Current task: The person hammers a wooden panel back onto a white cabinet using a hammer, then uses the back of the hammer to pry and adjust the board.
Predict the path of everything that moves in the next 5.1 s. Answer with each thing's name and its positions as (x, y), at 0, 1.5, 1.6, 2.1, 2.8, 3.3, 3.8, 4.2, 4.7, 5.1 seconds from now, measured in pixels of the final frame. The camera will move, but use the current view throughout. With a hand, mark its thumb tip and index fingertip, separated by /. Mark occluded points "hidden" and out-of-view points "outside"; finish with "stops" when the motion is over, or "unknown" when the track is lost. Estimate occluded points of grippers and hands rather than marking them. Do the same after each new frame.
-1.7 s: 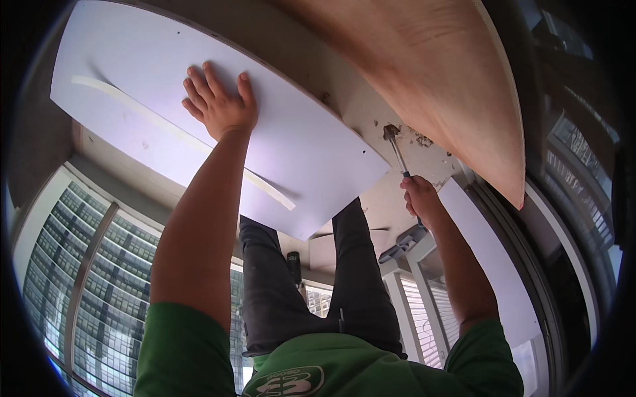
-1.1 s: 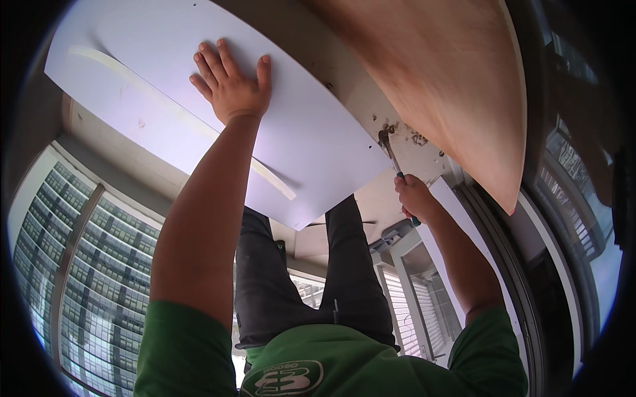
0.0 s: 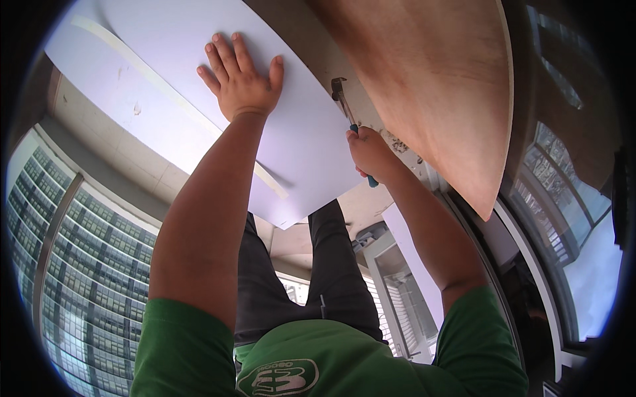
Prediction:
claw hammer with teal handle: (352, 121) (382, 171) (381, 170) (370, 150) (380, 169) (375, 161) (343, 109) (335, 87) (377, 116) (374, 142)
right hand: (348, 131)/(353, 146) (377, 181)/(377, 191) (376, 180)/(377, 190) (365, 162)/(367, 172) (375, 180)/(376, 189) (370, 171)/(372, 182) (340, 125)/(342, 135) (332, 97)/(332, 111) (375, 131)/(365, 132) (369, 149)/(365, 158)

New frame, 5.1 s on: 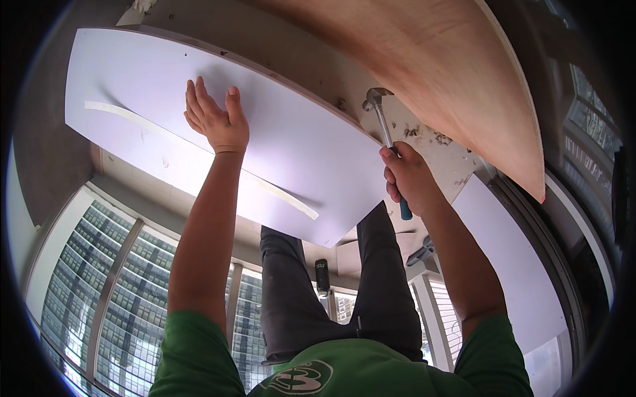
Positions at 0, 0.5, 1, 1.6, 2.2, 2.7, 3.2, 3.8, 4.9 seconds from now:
claw hammer with teal handle: (389, 142) (376, 141) (343, 113) (275, 78) (289, 84) (360, 132) (334, 117) (273, 73) (341, 126)
left hand: (235, 86)/(198, 77) (195, 51)/(164, 45) (202, 52)/(169, 48) unknown
right hand: (384, 151)/(384, 162) (373, 147)/(376, 162) (338, 122)/(346, 135) (273, 88)/(282, 97) (287, 94)/(296, 104) (355, 141)/(362, 152) (329, 127)/(337, 140) (267, 87)/(279, 97) (340, 142)/(337, 118)

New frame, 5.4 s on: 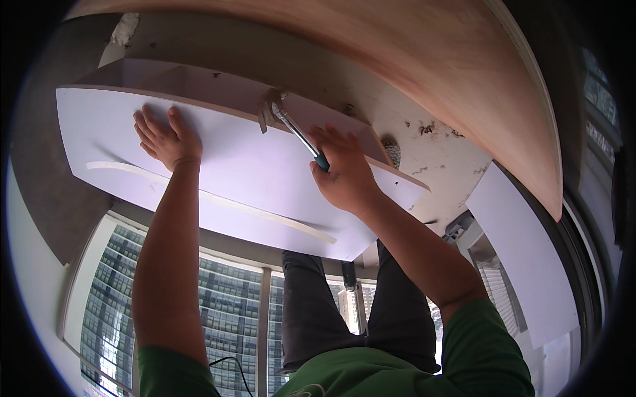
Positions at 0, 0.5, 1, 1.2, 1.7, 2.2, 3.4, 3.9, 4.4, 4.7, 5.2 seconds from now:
claw hammer with teal handle: (306, 142) (234, 125) (316, 147) (351, 150) (328, 122) (310, 109) (431, 186) (431, 191) (419, 181) (402, 173) (377, 157)
right hand: (317, 164)/(311, 136) (255, 146)/(250, 116) (325, 170)/(326, 140) (349, 170)/(350, 148) (334, 145)/(332, 146) (306, 136)/(311, 133) (433, 200)/(438, 202) (435, 205)/(438, 208) (429, 200)/(429, 201) (410, 191)/(412, 191) (392, 183)/(391, 181)

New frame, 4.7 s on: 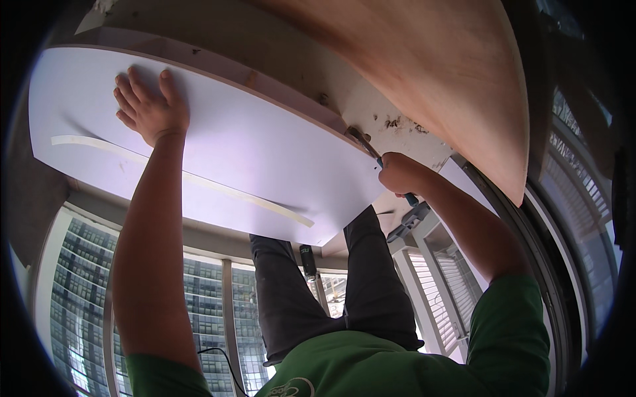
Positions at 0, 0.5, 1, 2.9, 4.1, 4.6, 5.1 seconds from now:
claw hammer with teal handle: (379, 160) (356, 144) (321, 124) (352, 139) (350, 126) (370, 145) (383, 156)
right hand: (387, 176)/(387, 177) (369, 169)/(367, 167) (334, 147)/(335, 144) (361, 157)/(363, 156) (348, 148)/(348, 153) (374, 164)/(367, 173) (387, 169)/(380, 184)

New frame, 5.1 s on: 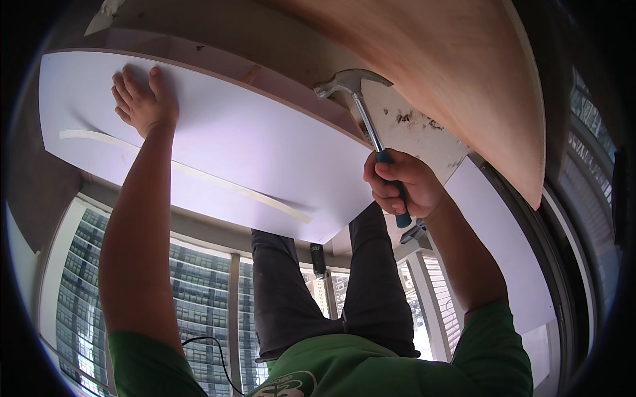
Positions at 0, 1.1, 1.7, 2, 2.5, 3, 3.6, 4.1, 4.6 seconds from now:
claw hammer with teal handle: (378, 146) (404, 163) (404, 175) (405, 175) (400, 141) (390, 131) (394, 133) (409, 172) (402, 169)
right hand: (381, 161)/(375, 177) (401, 180)/(406, 182) (403, 190)/(410, 189) (403, 190)/(412, 190) (399, 157)/(400, 152) (383, 153)/(383, 144) (390, 153)/(390, 146) (409, 186)/(410, 190) (398, 183)/(405, 190)

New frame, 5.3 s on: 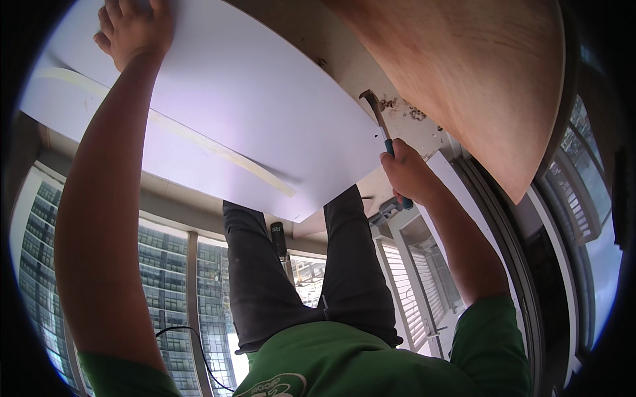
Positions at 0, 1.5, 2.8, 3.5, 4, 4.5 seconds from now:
claw hammer with teal handle: (388, 140) (328, 71) outside (328, 83) (266, 31) (230, 9)
left hand: outside outside (166, 4)/outside stops
right hand: (382, 153)/(390, 161) (323, 84)/(333, 100) (250, 18)/(259, 19) (329, 101)/(338, 101) (283, 61)/(284, 64) (246, 29)/(250, 33)

